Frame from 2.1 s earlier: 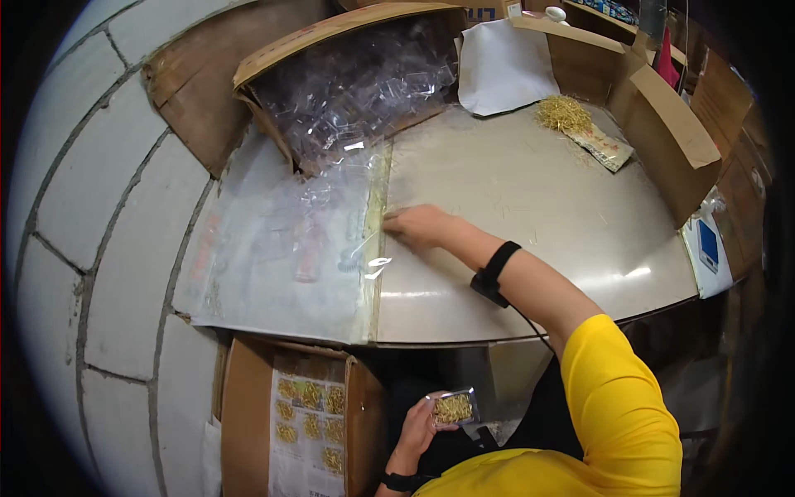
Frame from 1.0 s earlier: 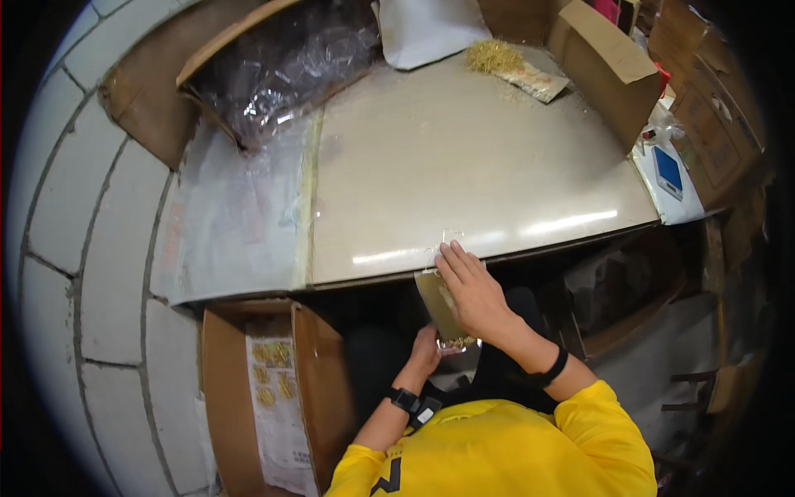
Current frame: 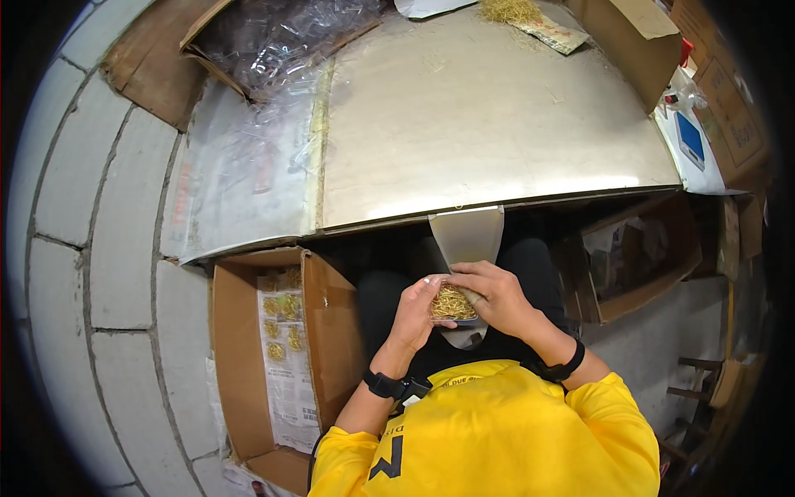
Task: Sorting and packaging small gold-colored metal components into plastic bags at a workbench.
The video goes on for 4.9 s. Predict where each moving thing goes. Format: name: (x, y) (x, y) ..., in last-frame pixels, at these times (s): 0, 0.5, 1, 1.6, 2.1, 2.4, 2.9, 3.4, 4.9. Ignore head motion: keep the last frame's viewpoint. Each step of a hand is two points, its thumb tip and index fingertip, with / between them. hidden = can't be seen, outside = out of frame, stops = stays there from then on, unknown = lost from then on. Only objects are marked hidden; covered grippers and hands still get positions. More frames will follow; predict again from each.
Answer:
small clear plastic box of gold pins: (452, 302) (431, 289) (284, 323) (308, 372) (314, 361) hidden hidden hidden hidden
flat foil packet scoop: (554, 32) (554, 32) (554, 32) (554, 32) (554, 32) (554, 32) (554, 32) (554, 32) (512, 81)
tangled clump of gold pins: (508, 10) (508, 10) (508, 10) (508, 10) (508, 10) (508, 10) (508, 10) (508, 10) (478, 56)
left hand: (436, 280)/(452, 280) (412, 270)/(426, 265) (248, 326)/(263, 318) (301, 373)/(298, 369) (318, 360)/(293, 367) (302, 371)/(294, 368) (257, 352)/(246, 344) (245, 338)/(251, 327) (434, 113)/(427, 90)
right hand: (471, 293)/(453, 275) (453, 293)/(437, 270) (394, 305)/(359, 289) (424, 304)/(401, 292) (446, 310)/(425, 298) (439, 293)/(424, 279) (556, 258)/(555, 238) (634, 195)/(625, 178) (516, 89)/(516, 86)

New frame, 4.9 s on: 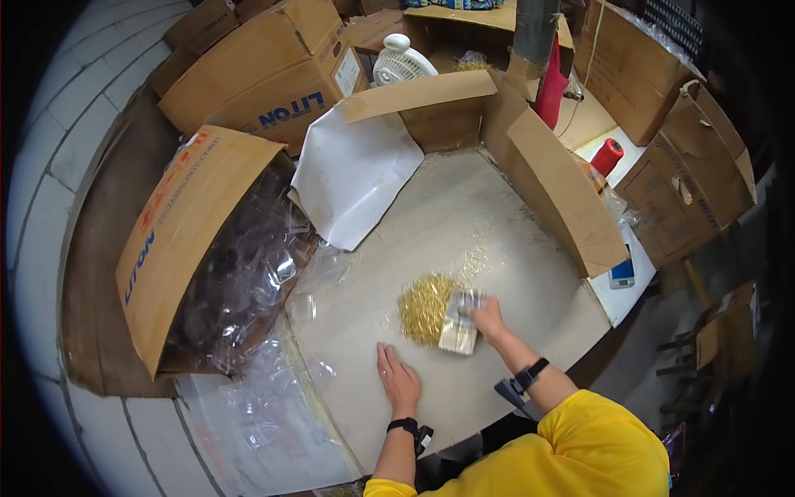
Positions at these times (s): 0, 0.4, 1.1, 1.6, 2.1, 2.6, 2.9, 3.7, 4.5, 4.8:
flat foil packet scoop: (461, 322) (476, 372) (427, 316) (407, 308) (381, 312) (386, 306) (410, 329) (419, 350) (520, 277) (531, 268)
tangled clump of gold pins: (427, 308) (444, 381) (399, 326) (385, 321) (358, 315) (362, 317) (384, 340) (387, 362) (492, 295) (497, 276)
left hand: (404, 365)/(391, 346) (430, 392)/(427, 366) (383, 420)/(362, 408) (382, 422)/(360, 409) (380, 423)/(359, 411) (381, 424)/(361, 411) (381, 425)/(362, 411) (373, 428)/(353, 415) stops
right hand: (462, 310)/(461, 303) (477, 363)/(475, 359) (439, 286)/(436, 287) (417, 287)/(416, 286) (393, 285)/(393, 284) (399, 286)/(398, 286) (421, 303)/(420, 301) (426, 327)/(424, 326) (530, 261)/(527, 255) (541, 249)/(538, 247)

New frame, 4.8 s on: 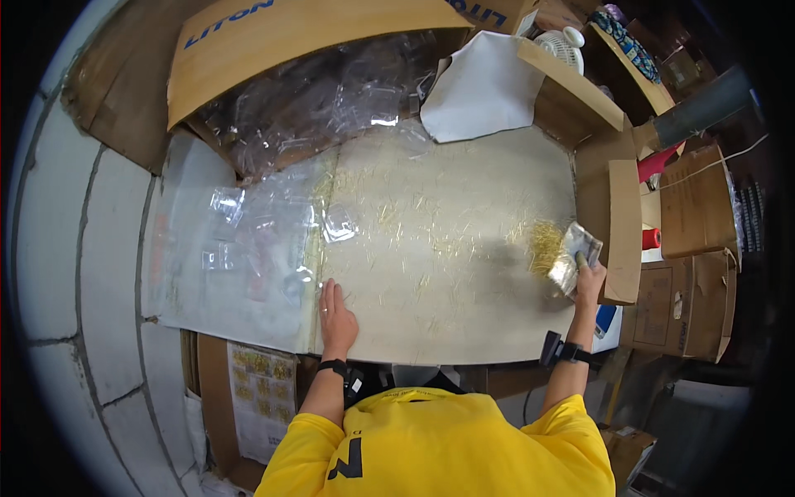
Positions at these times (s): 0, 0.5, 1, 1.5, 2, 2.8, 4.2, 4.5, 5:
flat foil packet scoop: (574, 257) (556, 221) (530, 199) (557, 211) (561, 230) (525, 236) (475, 312) (473, 300) (432, 242)
tangled clump of gold pins: (543, 245) (520, 207) (498, 177) (519, 200) (527, 218) (484, 235) (459, 280) (449, 277) (412, 210)
right hand: (580, 252)/(578, 249) (558, 214)/(558, 210) (543, 191)/(542, 187) (559, 202)/(558, 199) (568, 226)/(567, 221) (529, 230)/(528, 227) (461, 291)/(454, 283) (471, 282)/(460, 277) (427, 216)/(416, 212)

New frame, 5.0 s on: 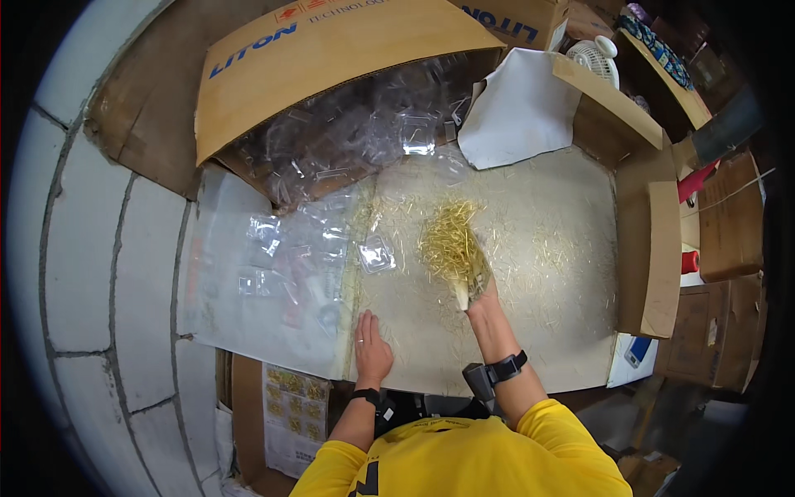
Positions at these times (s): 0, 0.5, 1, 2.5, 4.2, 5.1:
flat foil packet scoop: (471, 276) (508, 264) (598, 334) (551, 295) (561, 262) (561, 311)
tangled clump of gold pins: (451, 242) (502, 222) (578, 312) (533, 267) (542, 236) (449, 293)
left hand: (380, 341)/(374, 318) (380, 342)/(374, 317) (378, 338)/(373, 315) (372, 339)/(366, 315) (377, 345)/(373, 322) (439, 297)/(442, 286)
right hand: (466, 249)/(455, 245) (517, 233)/(503, 233) (597, 322)/(588, 318) (551, 285)/(539, 279) (565, 256)/(560, 256) (567, 297)/(562, 300)

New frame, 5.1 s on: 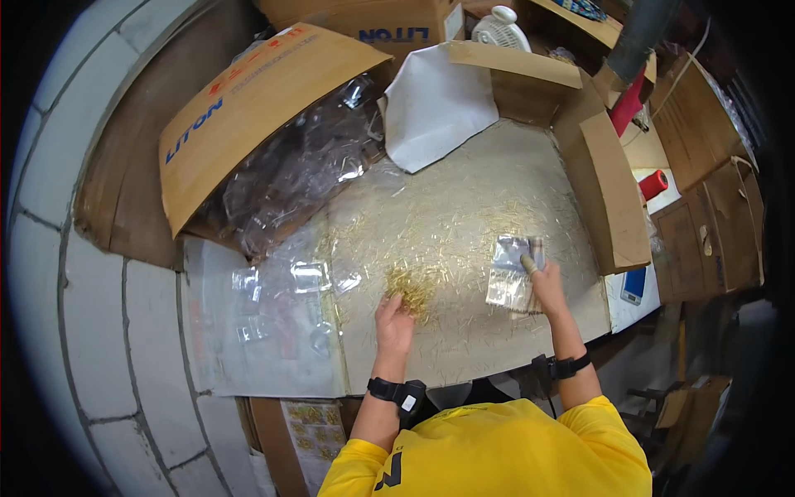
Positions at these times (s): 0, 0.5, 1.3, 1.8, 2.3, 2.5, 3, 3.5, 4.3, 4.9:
flat foil packet scoop: (515, 273) (523, 151) (518, 138) stops
tangled clump of gold pins: (409, 291) (404, 295) (503, 245) (493, 215) (486, 212) (481, 220) (539, 254) (543, 262) (565, 239) (560, 242)
left hand: (400, 297)/(401, 287) (392, 303)/(389, 292) (349, 348)/(355, 344) (321, 423)/(326, 419) (335, 422)/(339, 417) (338, 416)/(343, 411) (354, 394)/(358, 389) (359, 386)/(362, 384) (366, 386)/(371, 385) (374, 388)/(378, 388)
right hand: (523, 259)/(521, 264) (536, 160)/(534, 164) (512, 251)/(501, 236) (495, 220)/(491, 213) (476, 217)/(472, 212) (476, 228)/(473, 224) (541, 264)/(539, 264) (548, 270)/(546, 270) (574, 246)/(570, 247) (565, 242)/(559, 247)

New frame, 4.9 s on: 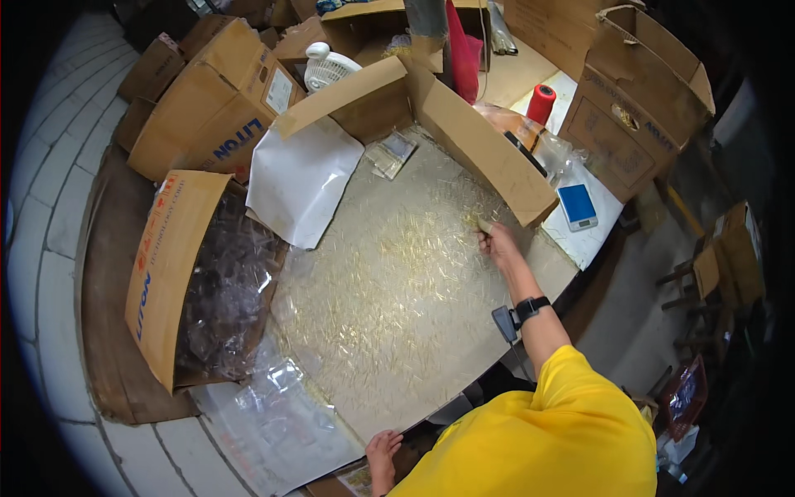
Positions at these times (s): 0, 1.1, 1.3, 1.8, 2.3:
left hand: (385, 435)/(391, 432) (398, 426)/(402, 425) (401, 419)/(405, 418) (416, 403)/(419, 403) (404, 405)/(405, 405)
right hand: (480, 222)/(477, 230) (544, 253)/(549, 233) (523, 273)/(521, 254) (529, 277)/(528, 261) (604, 220)/(601, 204)

